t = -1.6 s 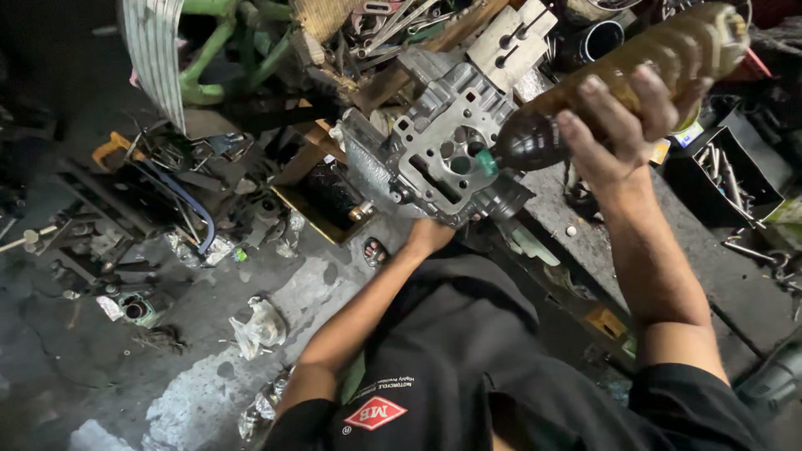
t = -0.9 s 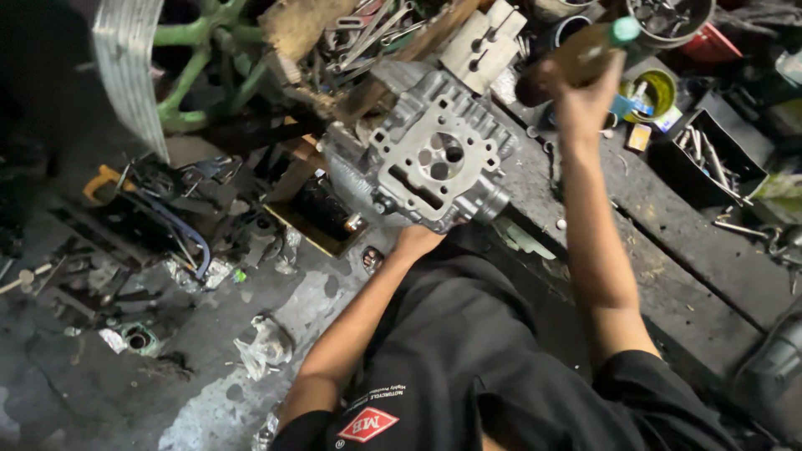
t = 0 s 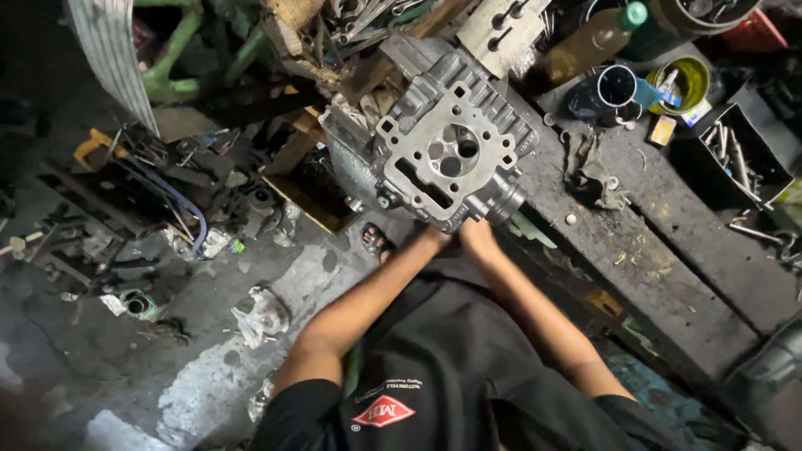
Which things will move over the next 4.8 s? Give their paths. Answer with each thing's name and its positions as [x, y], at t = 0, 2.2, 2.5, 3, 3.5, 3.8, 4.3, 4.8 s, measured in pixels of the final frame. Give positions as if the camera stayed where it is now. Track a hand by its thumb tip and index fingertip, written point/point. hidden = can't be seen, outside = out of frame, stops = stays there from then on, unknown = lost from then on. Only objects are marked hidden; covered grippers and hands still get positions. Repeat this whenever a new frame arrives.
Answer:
left hand: [468, 206]/[474, 197] [454, 206]/[461, 195] [463, 217]/[465, 202] [463, 221]/[465, 205] [465, 237]/[468, 218] [456, 226]/[460, 209] [462, 212]/[465, 193] [465, 212]/[477, 208]
right hand: [454, 203]/[452, 184] [468, 177]/[462, 163] [464, 184]/[459, 171] [468, 178]/[464, 165] [532, 142]/[549, 115] [532, 189]/[514, 160] [494, 207]/[482, 169] [480, 216]/[469, 172]

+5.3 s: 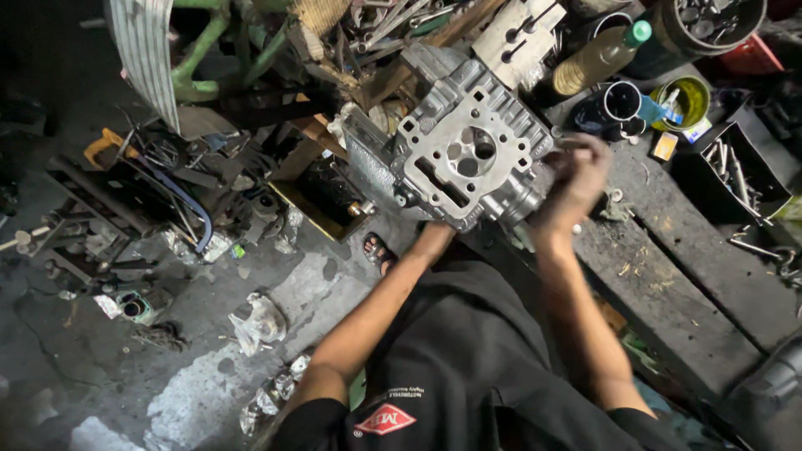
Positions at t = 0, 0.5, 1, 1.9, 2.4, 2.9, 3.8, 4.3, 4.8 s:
left hand: [463, 218]/[470, 200] [464, 217]/[464, 200] [467, 219]/[466, 207] [506, 201]/[482, 168] [500, 203]/[519, 176] [497, 201]/[513, 184] [477, 205]/[502, 193] [463, 191]/[495, 188] [482, 178]/[512, 171]
right hand: [566, 157]/[565, 140] [468, 193]/[461, 178] [466, 191]/[461, 174] [487, 189]/[514, 156] [493, 170]/[535, 150] [514, 173]/[556, 162] [504, 167]/[540, 150] [478, 182]/[518, 159] [469, 187]/[504, 166]

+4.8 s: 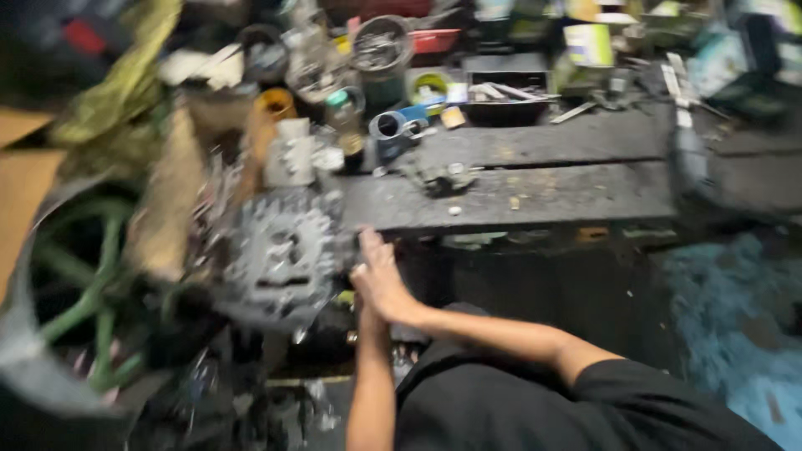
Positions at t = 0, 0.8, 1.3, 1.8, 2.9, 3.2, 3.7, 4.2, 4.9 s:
left hand: [353, 258]/[372, 233] [354, 256]/[362, 232] [355, 271]/[362, 247] [352, 273]/[364, 249] [358, 274]/[372, 260] [364, 282]/[373, 267] [356, 274]/[373, 260] [357, 261]/[378, 243] [358, 268]/[369, 249]
right hand: [363, 265]/[370, 233] [354, 251]/[361, 217] [356, 273]/[352, 242] [356, 268]/[361, 228] [357, 255]/[372, 223] [349, 254]/[371, 212] [355, 238]/[366, 206] [350, 260]/[365, 219] [346, 243]/[370, 203]

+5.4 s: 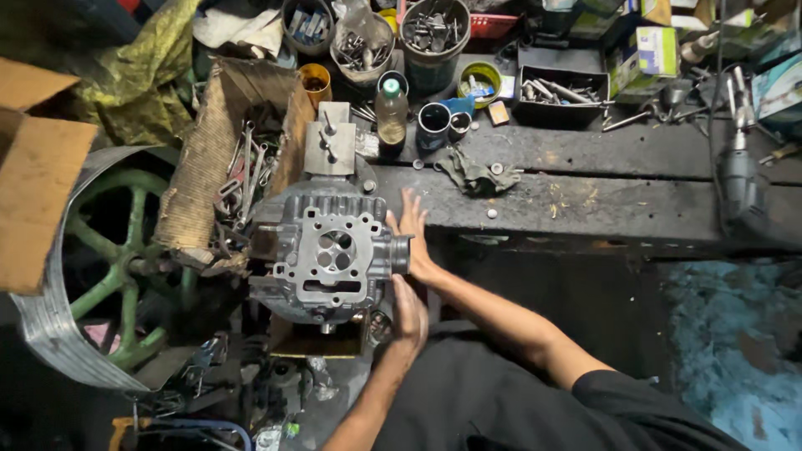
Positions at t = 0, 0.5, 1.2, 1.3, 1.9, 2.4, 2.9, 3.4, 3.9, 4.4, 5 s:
left hand: [392, 272]/[394, 251] [388, 269]/[397, 252] [386, 281]/[406, 264] [393, 282]/[404, 265] [387, 266]/[404, 249] [385, 265]/[402, 245] [390, 266]/[407, 248] [395, 269]/[412, 253] [402, 279]/[411, 263] [402, 279]/[411, 263] [396, 265]/[408, 249]
right hand: [382, 240]/[405, 204] [387, 239]/[400, 208] [389, 255]/[401, 221] [388, 248]/[408, 213] [394, 258]/[409, 224] [395, 260]/[405, 232] [394, 261]/[406, 230] [390, 260]/[401, 230] [395, 243]/[417, 207] [389, 241]/[412, 201] [398, 246]/[410, 211]

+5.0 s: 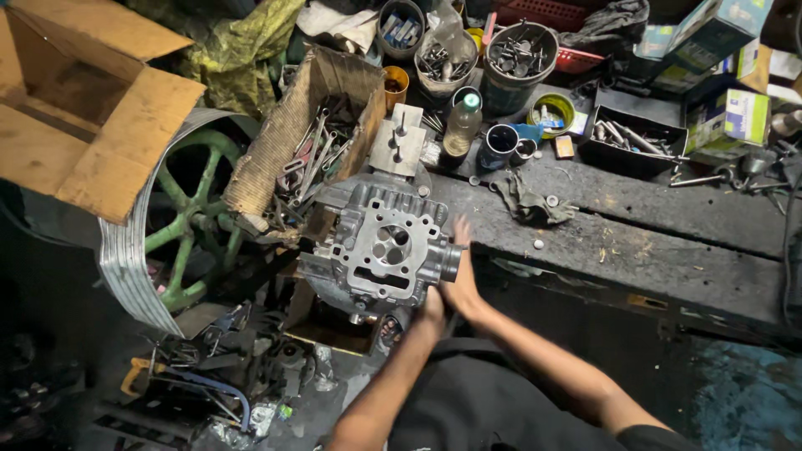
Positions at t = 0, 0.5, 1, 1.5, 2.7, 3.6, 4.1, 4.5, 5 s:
left hand: [431, 268]/[444, 256] [433, 259]/[448, 245] [452, 274]/[441, 251] [427, 257]/[437, 242] [428, 264]/[444, 249] [429, 272]/[444, 260] [422, 269]/[435, 256] [425, 283]/[435, 268] [423, 274]/[436, 264]
right hand: [440, 250]/[459, 220] [438, 259]/[455, 228] [435, 266]/[442, 236] [435, 261]/[438, 236] [436, 252]/[465, 217] [440, 231]/[468, 201] [433, 245]/[447, 217] [430, 245]/[445, 218] [433, 253]/[445, 225]

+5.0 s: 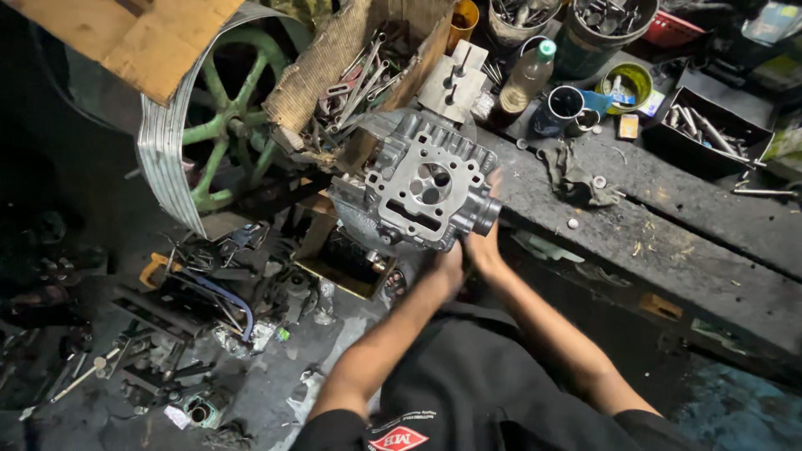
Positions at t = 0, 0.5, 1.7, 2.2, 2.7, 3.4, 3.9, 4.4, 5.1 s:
left hand: [448, 229]/[462, 221] [454, 219]/[466, 213] [454, 246]/[457, 230] [462, 248]/[466, 241] [451, 233]/[460, 221] [453, 226]/[469, 220] [455, 229]/[466, 220] [453, 239]/[468, 230] [460, 232]/[480, 231]
right hand: [466, 206]/[483, 180] [463, 222]/[458, 207] [465, 208]/[491, 184] [468, 207]/[499, 180] [465, 205]/[493, 179] [467, 208]/[464, 196] [473, 194]/[483, 175] [459, 201]/[501, 171] [472, 233]/[488, 204]

